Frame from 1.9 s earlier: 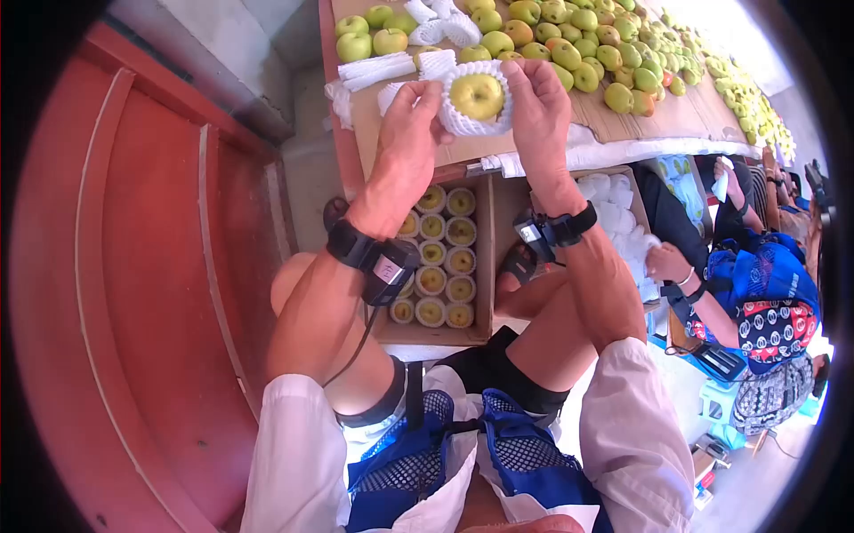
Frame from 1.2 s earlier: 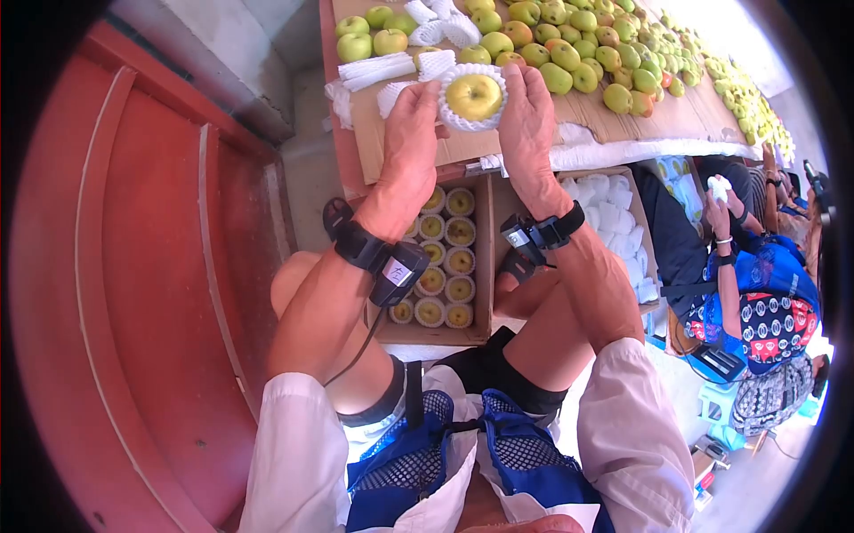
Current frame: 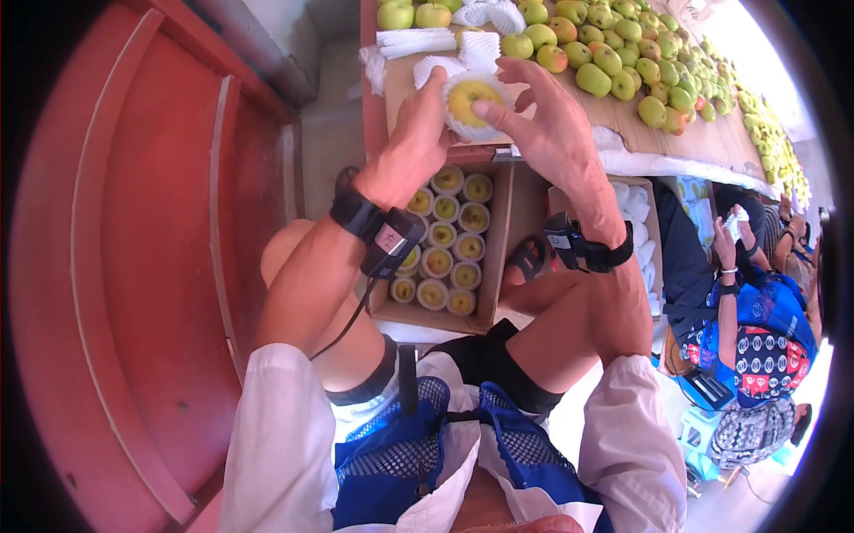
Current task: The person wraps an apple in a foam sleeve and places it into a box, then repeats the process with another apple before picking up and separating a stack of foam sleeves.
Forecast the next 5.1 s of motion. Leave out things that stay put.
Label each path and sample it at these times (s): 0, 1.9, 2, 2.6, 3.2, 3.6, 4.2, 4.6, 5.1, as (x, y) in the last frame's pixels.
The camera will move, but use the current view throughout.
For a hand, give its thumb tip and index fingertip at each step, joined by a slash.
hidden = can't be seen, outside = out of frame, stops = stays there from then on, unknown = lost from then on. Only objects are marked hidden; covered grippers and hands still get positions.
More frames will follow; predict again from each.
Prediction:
yellow-green apple in white foam sleeve: (474, 105) hidden hidden hidden (399, 286) stops
white foam net sleeve: (479, 51) (479, 51) (479, 51) (479, 51) (479, 51) (479, 51) (479, 53) (502, 45) (508, 56)

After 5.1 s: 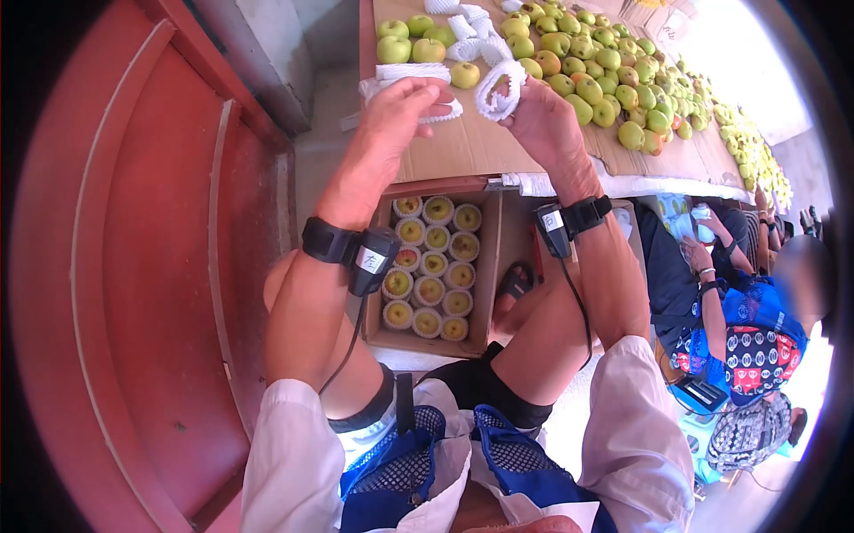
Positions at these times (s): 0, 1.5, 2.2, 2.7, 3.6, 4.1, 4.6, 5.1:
white foam net sleeve: (500, 91) (474, 115) (466, 104) (457, 100) (463, 100) (461, 100) (450, 94) (436, 92)
green apple with brown blemish: (579, 109) (579, 109) (579, 109) (579, 109) (533, 146) (547, 143) stops
small green apple: hidden hidden (576, 83) (560, 91) (502, 113) (485, 93) stops
left hand: (433, 87)/(444, 86) (451, 96)/(454, 91) (436, 87)/(445, 86) (425, 83)/(436, 80) (436, 84)/(442, 82) (434, 81)/(440, 82) (424, 75)/(430, 74) (412, 74)/(420, 75)
right hand: (525, 84)/(506, 73) (596, 79)/(600, 75) (563, 84)/(580, 73) (550, 92)/(568, 79) (498, 124)/(500, 101) (548, 96)/(548, 88) (586, 109)/(581, 111) (536, 154)/(569, 132)

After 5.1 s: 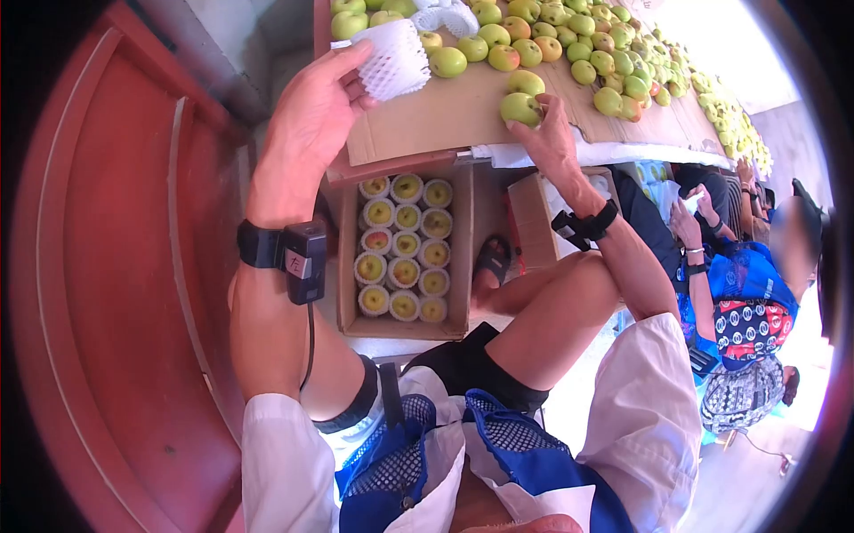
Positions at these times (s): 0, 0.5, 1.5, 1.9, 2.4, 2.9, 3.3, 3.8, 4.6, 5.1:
white foam net sleeve: (392, 60) (392, 59) (409, 63) (433, 68) (454, 87) (462, 80) (471, 73) (473, 74) (471, 85) (468, 104)
green apple with brown blemish: (520, 111) (447, 116) stops
left hand: (365, 43)/(375, 44) (365, 46)/(377, 43) (384, 52)/(405, 40) (413, 66)/(425, 61) (411, 54)/(433, 51) (407, 58)/(435, 52) (422, 61)/(440, 45) (435, 65)/(453, 51) (437, 71)/(448, 52) (448, 84)/(454, 69)
right hand: (509, 123)/(544, 99) (442, 136)/(472, 100) (443, 86)/(458, 67) (457, 75)/(463, 66) (499, 63)/(475, 63) (492, 66)/(472, 64) (492, 67)/(471, 67) (511, 64)/(481, 62) (506, 65)/(481, 72) (492, 83)/(482, 87)

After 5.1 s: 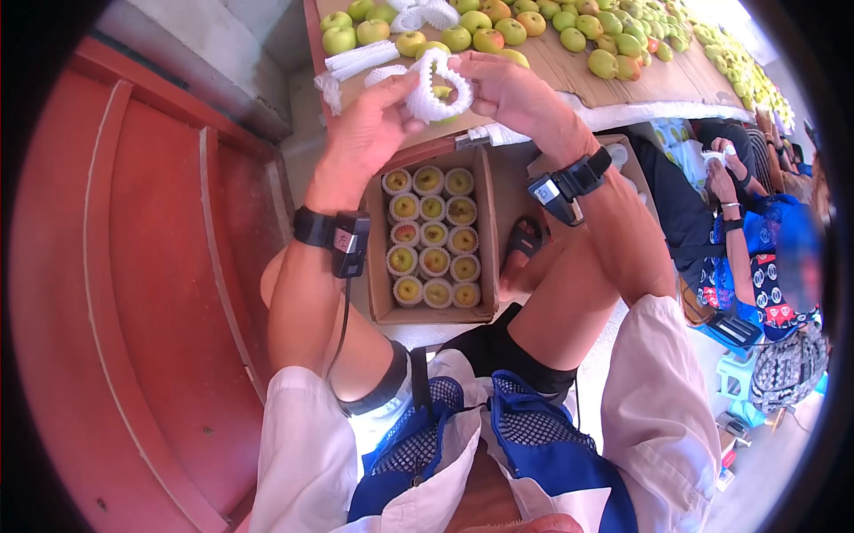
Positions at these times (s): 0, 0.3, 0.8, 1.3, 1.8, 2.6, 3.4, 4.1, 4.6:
white foam net sleeve: (438, 87) (442, 96) (442, 99) (438, 108) (430, 92) (415, 70) (414, 74) (396, 78) (396, 78)
green apple with brown blemish: (442, 100) (442, 100) (439, 95) (437, 98) (428, 81) (415, 60) (414, 65) (395, 65) (395, 65)
left hand: (410, 73)/(417, 59) (416, 83)/(424, 82) (413, 83)/(414, 88) (401, 88)/(405, 91) (385, 77)/(392, 76) (367, 60)/(387, 60) (379, 61)/(400, 57) (337, 59)/(370, 60) (333, 57)/(359, 51)
right hand: (457, 63)/(451, 69) (458, 73)/(455, 78) (453, 77)/(455, 85) (458, 78)/(457, 87) (453, 52)/(449, 58) (448, 18)/(434, 28) (456, 25)/(434, 37) (432, 34)/(410, 54) (431, 39)/(414, 59)

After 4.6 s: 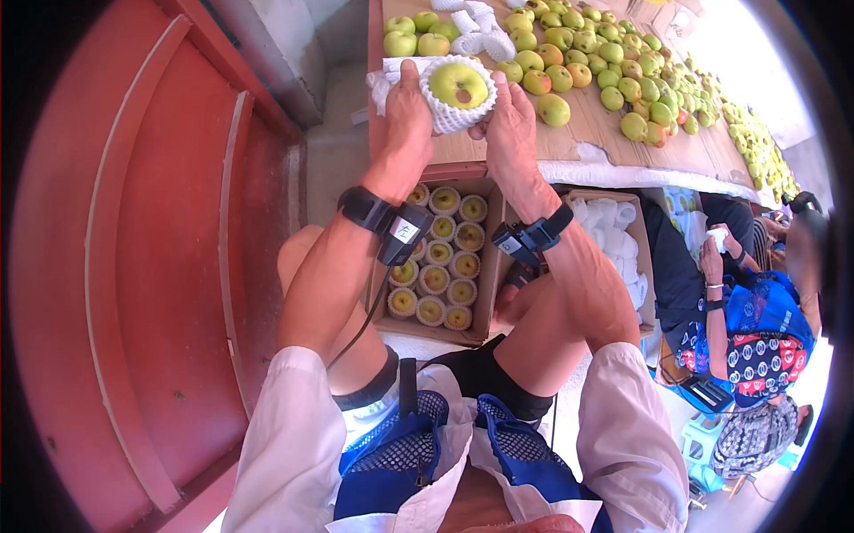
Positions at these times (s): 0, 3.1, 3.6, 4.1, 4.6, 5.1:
white foam net sleeve: (458, 99) hidden hidden hidden (415, 193) (415, 193)
green apple with brown blemish: (458, 87) hidden hidden hidden (416, 192) (416, 192)

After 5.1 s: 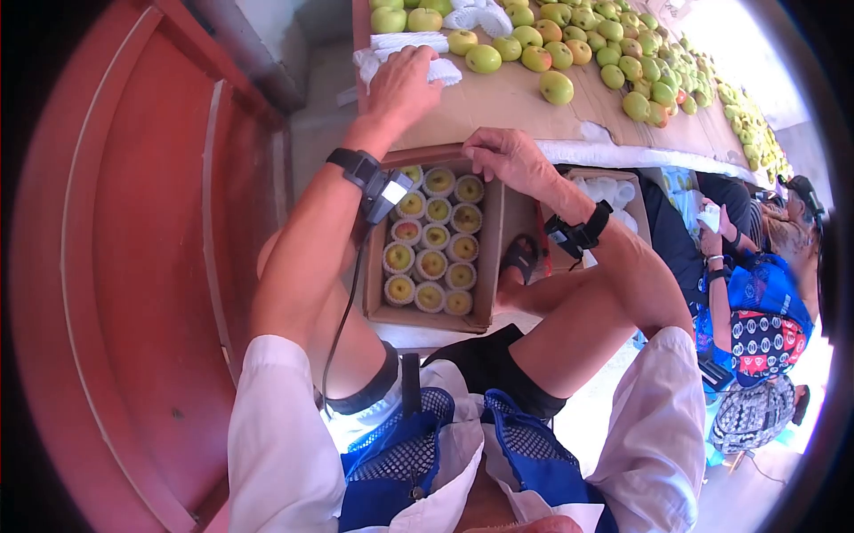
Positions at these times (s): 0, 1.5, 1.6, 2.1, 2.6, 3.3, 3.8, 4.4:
yellow-green apple: (556, 88) (556, 88) (556, 88) (556, 88) (556, 88) (556, 88) (556, 88) (519, 104)
white foam net sleeve: (440, 72) (472, 78) (467, 78) (487, 88) (510, 89) (490, 112) (454, 69) (441, 52)
left hand: (437, 78)/(429, 56) (472, 79)/(474, 65) (471, 80)/(474, 65) (479, 85)/(480, 71) (502, 67)/(505, 69) (485, 95)/(489, 88) (441, 51)/(450, 43) (420, 40)/(431, 35)
right hand: (472, 153)/(468, 157) (497, 95)/(495, 85) (497, 95)/(497, 84) (513, 97)/(504, 90) (532, 92)/(523, 90) (505, 100)/(493, 101) (568, 76)/(584, 75) (508, 120)/(526, 87)

